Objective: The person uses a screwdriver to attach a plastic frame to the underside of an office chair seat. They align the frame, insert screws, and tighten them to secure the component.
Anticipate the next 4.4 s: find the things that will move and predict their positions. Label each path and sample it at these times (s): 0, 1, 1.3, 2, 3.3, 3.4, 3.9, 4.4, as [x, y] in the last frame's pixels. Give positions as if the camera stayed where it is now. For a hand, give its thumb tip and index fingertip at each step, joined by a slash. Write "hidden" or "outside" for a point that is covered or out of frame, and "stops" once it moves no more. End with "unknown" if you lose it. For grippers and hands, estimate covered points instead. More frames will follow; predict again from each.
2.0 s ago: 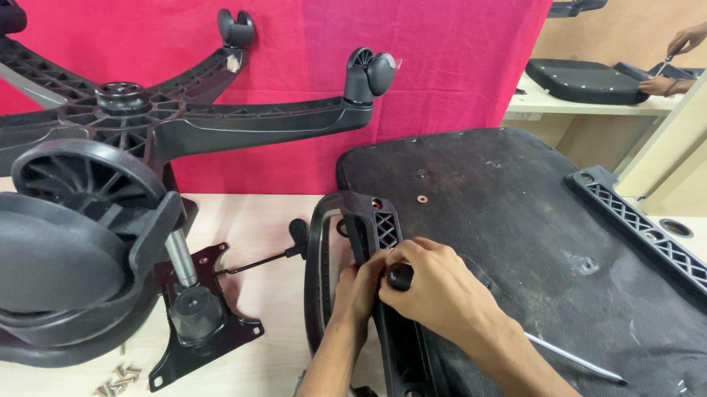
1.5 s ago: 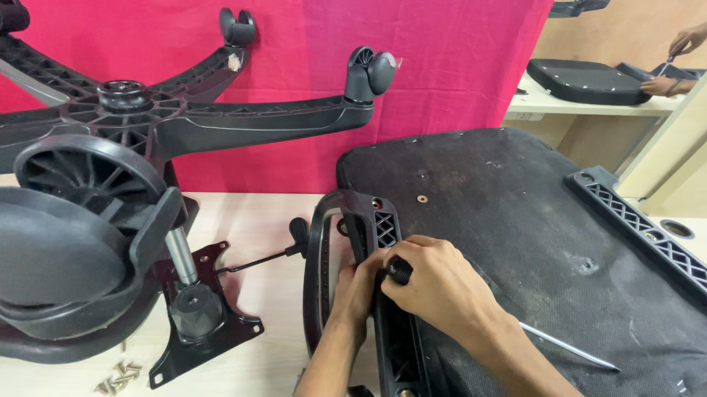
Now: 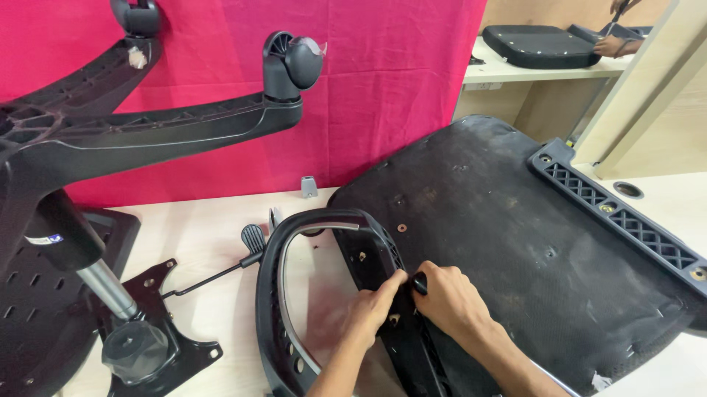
black-handled screwdriver: [420, 283] [422, 309] [391, 364] outside outside outside outside outside
black plastic armrest frame: [337, 303] [343, 313] [311, 358] outside outside outside outside [115, 298]
small metal screw: hidden hidden hidden outside hidden hidden [19, 386] outside
left hand: [403, 273]/[390, 300] [390, 295]/[370, 303] [340, 364]/[347, 379] outside outside outside outside [5, 373]/[15, 354]
right hand: [417, 289]/[423, 278] [400, 320]/[404, 310] [357, 384]/[358, 368] outside outside outside outside/[27, 394] outside

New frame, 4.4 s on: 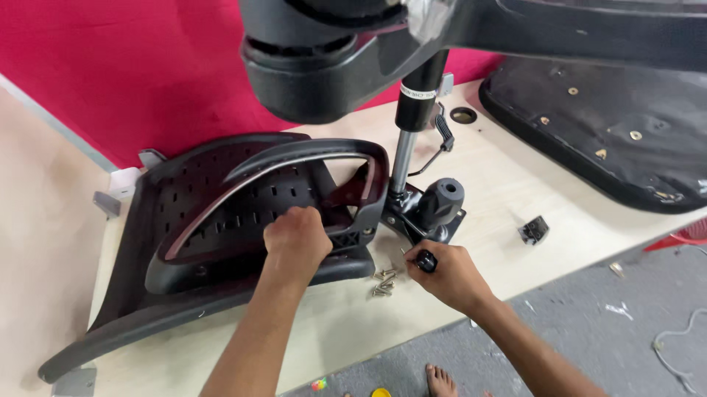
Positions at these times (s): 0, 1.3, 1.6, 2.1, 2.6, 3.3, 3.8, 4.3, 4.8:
black-handled screwdriver: [425, 261] [440, 312] [498, 311] [669, 242] outside outside outside outside outside
black chair seat: [613, 127] [613, 127] [613, 127] [613, 127] [613, 127] [613, 127] [704, 98] outside [703, 107]
small metal screw: [403, 253] [413, 277] hidden hidden hidden hidden hidden hidden hidden
left hand: [316, 238]/[311, 227] [409, 311]/[384, 273] [471, 314]/[451, 284] [627, 253]/[619, 241] [695, 216]/[682, 212] [690, 178]/[663, 163] outside/[694, 188] outside outside
right hand: [410, 266]/[410, 257] [426, 317]/[432, 301] [478, 310]/[481, 299] [645, 238]/[644, 231] outside outside/[706, 155] outside outside outside

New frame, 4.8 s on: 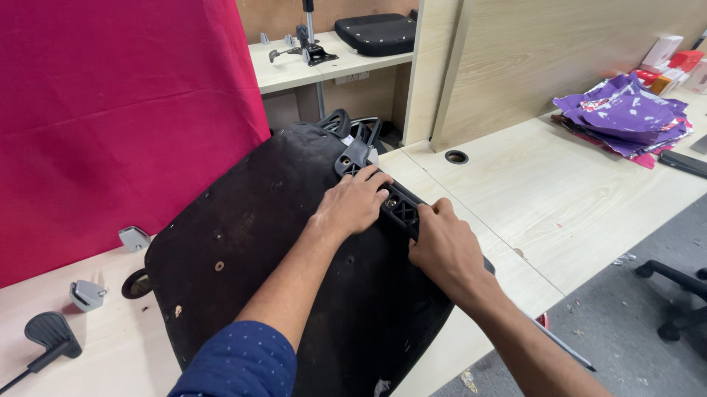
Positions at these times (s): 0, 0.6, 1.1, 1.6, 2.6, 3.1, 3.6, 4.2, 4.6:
black-handled screwdriver: [541, 329] [402, 235] [348, 175] [325, 133] [322, 130] [304, 138] [274, 124] [320, 125] [345, 130]
black plastic armrest frame: [400, 207] [366, 221] [354, 231] stops
black chair seat: [298, 270] [264, 260] [253, 258] stops
small metal screw: [391, 203] [391, 203] [391, 203] [391, 203] [359, 221] stops
left hand: [386, 193]/[388, 178] [365, 203]/[372, 196] [378, 241]/[393, 233] [365, 203]/[373, 195] [368, 203]/[368, 214] [364, 205]/[366, 210] [364, 213]/[370, 220] [392, 259]/[368, 206] [391, 250]/[370, 206]
right hand: [414, 241]/[427, 217] [366, 246]/[390, 224] [305, 119]/[318, 104] [289, 68]/[291, 54] [312, 54]/[277, 55] [281, 60]/[248, 73] [246, 108]/[240, 120] [302, 59]/[296, 93] [335, 47]/[327, 69]

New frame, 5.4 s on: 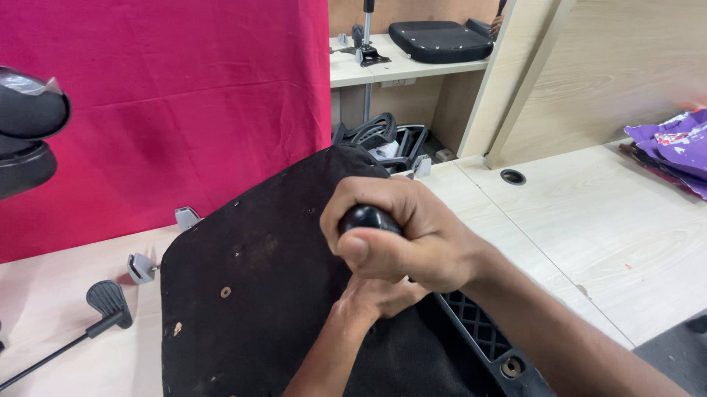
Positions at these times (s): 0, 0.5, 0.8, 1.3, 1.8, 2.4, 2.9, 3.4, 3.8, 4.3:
black-handled screwdriver: [371, 226] [420, 184] [458, 171] [427, 157] [429, 182] [452, 177] [376, 182] [339, 222] [379, 210] [375, 212]
left hand: [434, 277]/[427, 232] [465, 304]/[439, 237] [464, 298]/[439, 241] [463, 293]/[435, 234] [465, 296]/[436, 240] [464, 296]/[438, 240] [456, 279]/[437, 240] [456, 278]/[444, 238] [442, 258]/[430, 240] [448, 274]/[433, 269]
right hand: [350, 238]/[350, 250] [410, 121]/[384, 133] [480, 79]/[450, 94] [410, 134]/[394, 143] [431, 129]/[409, 138] [471, 105]/[431, 147] [371, 175]/[349, 192] [308, 210]/[319, 214] [346, 188]/[358, 195] [336, 190]/[351, 207]

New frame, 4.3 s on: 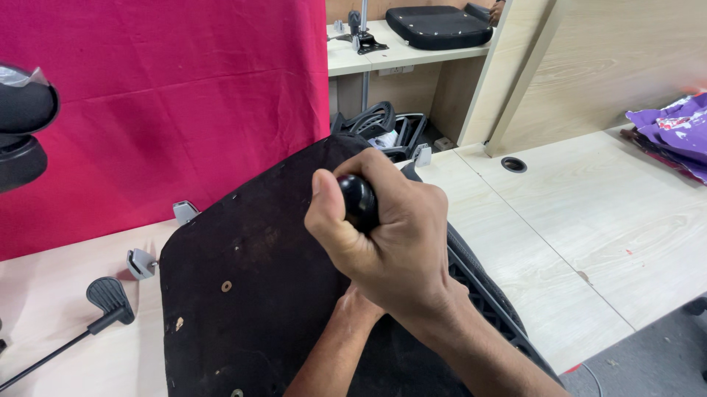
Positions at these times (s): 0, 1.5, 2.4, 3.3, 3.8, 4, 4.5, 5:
black-handled screwdriver: [358, 204] [366, 204] [318, 280] [352, 186] [346, 185] [359, 179] [372, 176] [360, 178]
left hand: [438, 263]/[424, 259] [443, 252]/[430, 239] [457, 282]/[431, 220] [444, 264]/[419, 222] [431, 252]/[423, 239] [430, 249]/[424, 244] [445, 271]/[422, 216] [456, 291]/[425, 228]
right hand: [317, 183]/[334, 200] [318, 193]/[334, 214] [278, 323]/[312, 294] [311, 166]/[323, 189] [299, 166]/[328, 169] [314, 160]/[342, 166] [327, 157]/[351, 164] [317, 156]/[341, 171]

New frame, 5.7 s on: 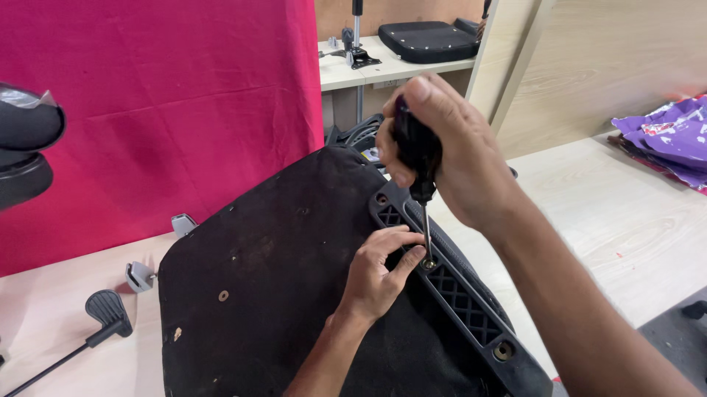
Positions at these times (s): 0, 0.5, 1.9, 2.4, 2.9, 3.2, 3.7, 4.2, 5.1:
black-handled screwdriver: [421, 174] [408, 168] [386, 183] [409, 168] [413, 169] [413, 165] [412, 170] [401, 175] [407, 170]
small metal screw: [430, 264] [427, 259] [415, 250] [414, 251] [410, 253] [411, 255] [408, 254] [405, 253] [401, 249]
left hand: [427, 250]/[427, 239] [424, 247]/[427, 241] [447, 204]/[442, 208] [454, 226]/[435, 208] [463, 232]/[433, 218] [455, 226]/[423, 229] [450, 229]/[424, 227] [441, 228]/[427, 221] [436, 227]/[420, 226]
right hand: [421, 79]/[391, 115] [410, 57]/[371, 123] [371, 108]/[351, 152] [408, 78]/[380, 128] [418, 67]/[387, 119] [423, 67]/[391, 113] [425, 72]/[393, 121] [393, 89]/[378, 131] [413, 78]/[413, 92]

